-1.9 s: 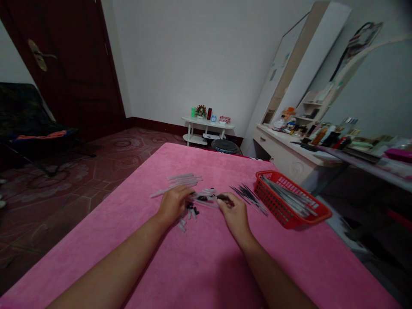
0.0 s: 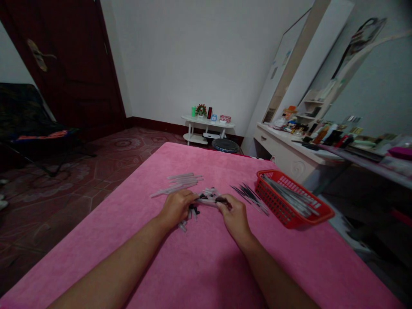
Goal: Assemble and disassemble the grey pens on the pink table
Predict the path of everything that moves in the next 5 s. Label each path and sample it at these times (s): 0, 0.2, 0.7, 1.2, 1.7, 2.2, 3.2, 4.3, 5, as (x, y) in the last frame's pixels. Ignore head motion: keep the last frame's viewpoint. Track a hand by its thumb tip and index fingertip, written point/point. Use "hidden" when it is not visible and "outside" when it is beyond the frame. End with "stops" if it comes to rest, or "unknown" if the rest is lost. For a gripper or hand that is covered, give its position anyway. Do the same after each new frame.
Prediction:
grey pen: (202, 200) (204, 201) (203, 200) (204, 201) (204, 201) (205, 201) (182, 183) (187, 192) (192, 196)
clear pen cap: hidden hidden hidden hidden hidden hidden (231, 210) (212, 201) (213, 204)
left hand: (191, 202)/(201, 200) (192, 202)/(201, 200) (191, 201)/(201, 199) (193, 201)/(201, 200) (194, 202)/(201, 199) (194, 202)/(201, 201) (191, 187)/(187, 183) (198, 193)/(190, 194) (201, 200)/(195, 199)
right hand: (219, 203)/(216, 201) (220, 201)/(218, 211) (218, 201)/(217, 206) (220, 200)/(219, 212) (218, 202)/(217, 206) (219, 199)/(218, 211) (238, 227)/(237, 225) (213, 202)/(217, 201) (213, 206)/(216, 207)

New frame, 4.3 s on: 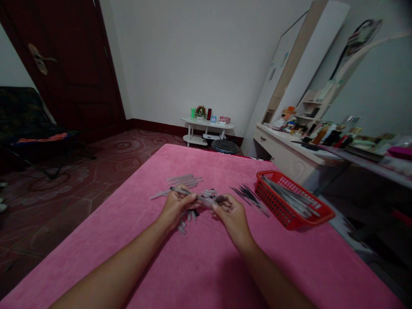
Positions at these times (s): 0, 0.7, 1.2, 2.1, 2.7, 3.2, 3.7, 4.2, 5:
grey pen: (187, 194) (191, 198) (198, 200) (279, 188) hidden hidden hidden hidden hidden
grey pen: (161, 195) (161, 195) (161, 195) (164, 192) (178, 188) (178, 175) (187, 187) (191, 194) (198, 199)
black pen refill: hidden hidden hidden hidden hidden hidden (240, 196) (223, 196) (219, 202)
left hand: (197, 195)/(190, 196) (200, 202)/(194, 201) (207, 205)/(204, 203) (183, 194)/(183, 192) (185, 192)/(186, 191) (175, 182)/(178, 178) (184, 193)/(190, 186) (186, 199)/(195, 194) (187, 206)/(200, 199)
right hand: (212, 204)/(217, 203) (213, 208)/(215, 209) (211, 207)/(212, 208) (268, 187)/(264, 184) (226, 210)/(224, 209) (244, 199)/(241, 194) (251, 203)/(250, 203) (235, 198)/(231, 199) (235, 204)/(227, 203)

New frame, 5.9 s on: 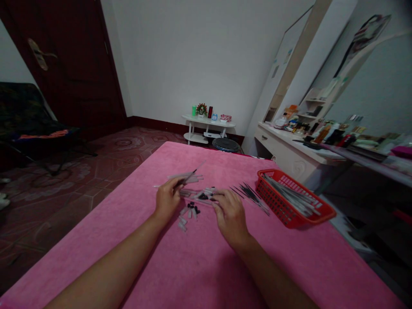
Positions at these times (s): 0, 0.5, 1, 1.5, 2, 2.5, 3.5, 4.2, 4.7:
grey pen: (183, 180) (186, 186) (197, 195) (204, 197) (204, 198) (204, 199) (205, 200) stops
left hand: (181, 186)/(186, 179) (183, 189)/(191, 183) (188, 200)/(199, 195) (193, 202)/(202, 197) (197, 203)/(203, 198) (195, 203)/(204, 198) stops
right hand: (215, 204)/(210, 200) (206, 215)/(202, 212) (224, 200)/(221, 197) (222, 201)/(220, 199) (223, 203)/(219, 201) (222, 204)/(218, 202) (219, 204)/(218, 204) (221, 202)/(221, 212) (220, 202)/(221, 212)

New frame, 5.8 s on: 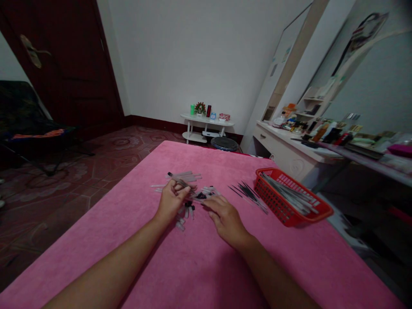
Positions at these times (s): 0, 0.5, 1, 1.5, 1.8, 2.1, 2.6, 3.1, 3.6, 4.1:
grey pen: (182, 182) (178, 180) (180, 182) (186, 186) (189, 191) (191, 195) (196, 203) (258, 170) (274, 186) hidden
grey pen: hidden hidden hidden hidden hidden (167, 191) (167, 191) (175, 191) (182, 191) (184, 191)
clear pen cap: hidden (192, 215) (205, 203) (205, 203) (206, 203) (209, 203) (214, 216) hidden hidden hidden
left hand: (192, 187)/(187, 185) (188, 183)/(184, 182) (190, 186)/(184, 183) (195, 191)/(188, 187) (198, 194)/(191, 193) (201, 199)/(193, 198) (205, 209)/(198, 205) (184, 185)/(186, 183) (183, 191)/(184, 191) (180, 192)/(186, 191)
right hand: (212, 211)/(201, 204) (198, 216)/(191, 215) (206, 208)/(203, 200) (207, 208)/(203, 203) (208, 207)/(205, 201) (212, 206)/(210, 203) (214, 216)/(214, 217) (266, 178)/(265, 177) (263, 182)/(260, 181) (247, 201)/(246, 201)

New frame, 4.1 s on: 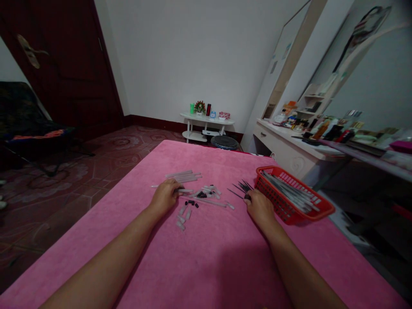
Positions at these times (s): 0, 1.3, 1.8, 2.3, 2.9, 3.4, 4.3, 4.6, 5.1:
grey pen: (184, 191) (191, 193) (196, 194) (175, 180) (197, 193) (199, 197) stops
black pen refill: (238, 195) (215, 198) (208, 195) hidden hidden hidden hidden hidden hidden
left hand: (180, 192)/(185, 190) (184, 194)/(191, 190) (196, 196)/(196, 195) (177, 179)/(180, 179) (195, 196)/(195, 195) (197, 199)/(198, 197) (200, 202)/(200, 200) stops
right hand: (247, 199)/(247, 199) (225, 201)/(220, 201) (222, 196)/(220, 189) (199, 208)/(194, 203) (214, 199)/(211, 195) (210, 202)/(211, 197) (211, 200)/(209, 204) stops

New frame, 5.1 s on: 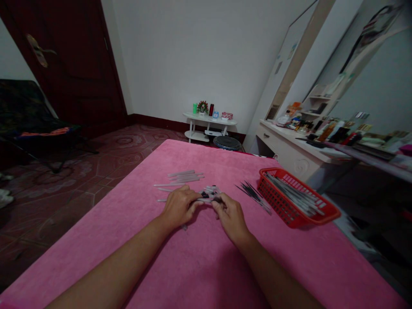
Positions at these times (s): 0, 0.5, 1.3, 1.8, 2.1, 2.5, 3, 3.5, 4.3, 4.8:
grey pen: (203, 199) (204, 199) (204, 199) (187, 182) (203, 193) (205, 197) (182, 179) (189, 184) (194, 191) (198, 194)
clear pen cap: (233, 208) (233, 208) (233, 208) (233, 208) (233, 207) (233, 207) (234, 206) (220, 195) (215, 199) (218, 200)
left hand: (204, 203)/(203, 200) (203, 203)/(204, 200) (201, 200)/(203, 198) (189, 185)/(194, 180) (197, 198)/(205, 194) (196, 202)/(207, 197) (189, 183)/(189, 178) (192, 182)/(188, 183) (198, 189)/(191, 190) (201, 194)/(192, 192)
right hand: (214, 201)/(212, 207) (214, 201)/(212, 206) (217, 199)/(214, 210) (200, 216)/(190, 207) (216, 200)/(214, 192) (216, 201)/(213, 201) (235, 205)/(235, 202) (222, 200)/(220, 199) (220, 201)/(216, 201) (221, 202)/(220, 210)

